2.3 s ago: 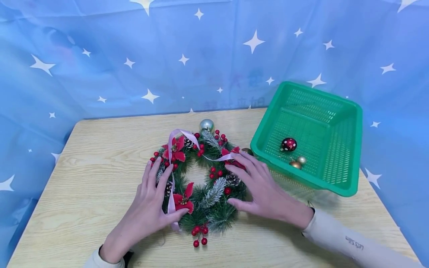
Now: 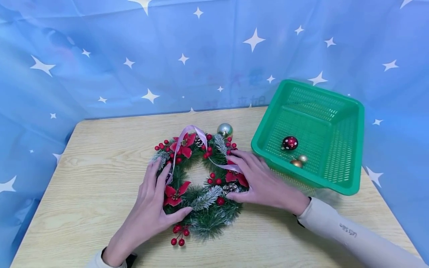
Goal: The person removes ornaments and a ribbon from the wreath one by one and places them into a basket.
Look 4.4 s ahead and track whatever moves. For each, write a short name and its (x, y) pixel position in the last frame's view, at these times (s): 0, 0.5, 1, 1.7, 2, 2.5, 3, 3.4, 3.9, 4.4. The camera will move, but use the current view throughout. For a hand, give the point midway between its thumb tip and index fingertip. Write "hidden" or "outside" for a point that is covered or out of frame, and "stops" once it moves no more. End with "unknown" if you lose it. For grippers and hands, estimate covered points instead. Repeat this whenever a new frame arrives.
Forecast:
shiny bronze ball ornament: hidden hidden hidden (252, 186) (252, 188) (253, 188) (255, 186) (255, 182) (256, 176) (260, 172)
shiny silver ball ornament: (225, 131) (229, 135) (233, 139) stops
pink satin ribbon: (196, 129) (200, 130) (203, 132) stops
right hand: (232, 175) (228, 182) (232, 183) (254, 179) (255, 186) (254, 190) (256, 190) (257, 185) (257, 179) (262, 174)

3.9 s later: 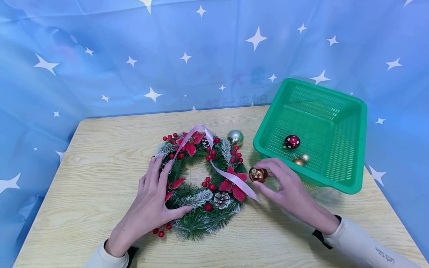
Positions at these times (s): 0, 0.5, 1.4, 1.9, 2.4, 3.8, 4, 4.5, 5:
shiny bronze ball ornament: (258, 174) (262, 170) (286, 152) (300, 144) (304, 140) (306, 145) (304, 148) stops
right hand: (259, 177) (265, 173) (290, 153) (305, 144) (308, 139) (307, 143) (306, 146) (307, 146) (308, 142)

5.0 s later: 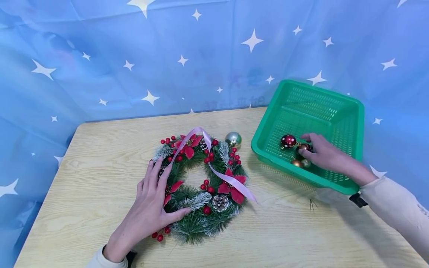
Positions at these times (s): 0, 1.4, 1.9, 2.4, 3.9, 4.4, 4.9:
shiny silver ball ornament: (233, 140) (233, 140) (238, 143) (240, 145) (245, 155) stops
pink satin ribbon: (205, 133) (205, 133) (208, 134) (209, 135) (217, 139) (221, 139) (223, 141)
right hand: (306, 142) (262, 161) (232, 182) (226, 183) (233, 187) (226, 186) (225, 187)

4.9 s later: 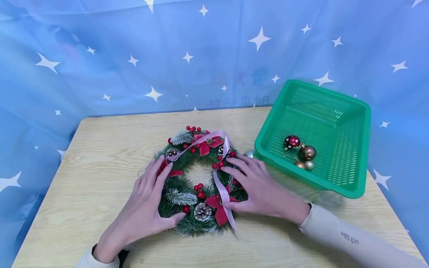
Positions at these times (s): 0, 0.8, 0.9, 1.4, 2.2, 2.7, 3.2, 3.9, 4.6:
shiny silver ball ornament: (251, 156) (263, 175) (263, 175) (261, 178) (258, 182) (260, 181) (262, 178) (283, 163) (311, 148)
pink satin ribbon: (227, 140) (234, 148) (234, 148) (235, 151) stops
right hand: (228, 187) (224, 195) (224, 195) (238, 189) (260, 184) (261, 183) (265, 180) (289, 164) (316, 145)

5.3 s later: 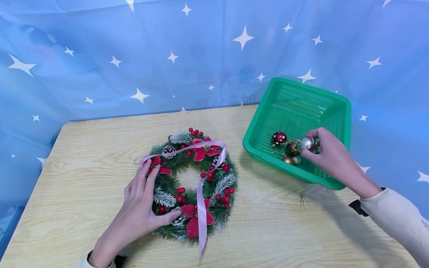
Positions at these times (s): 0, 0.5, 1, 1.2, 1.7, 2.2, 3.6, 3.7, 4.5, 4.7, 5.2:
shiny silver ball ornament: (308, 145) (305, 148) (299, 150) (298, 150) (292, 148) stops
pink satin ribbon: (225, 150) (225, 150) (225, 150) (225, 150) (225, 150) (225, 150) (229, 161) (230, 163) (232, 166) (232, 166) (248, 154)
right hand: (310, 143) (307, 146) (302, 149) (301, 148) (301, 143) (275, 153) (220, 190) (219, 192) (237, 169) (235, 170) (252, 160)

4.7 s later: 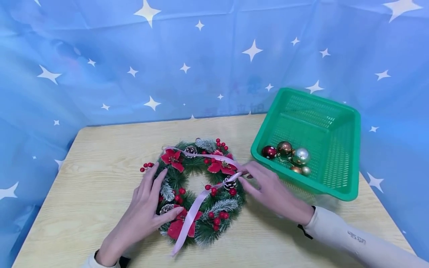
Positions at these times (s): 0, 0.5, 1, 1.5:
pink satin ribbon: (240, 173) (256, 160) (298, 137) (329, 132)
right hand: (243, 176) (260, 166) (306, 143) (342, 138)

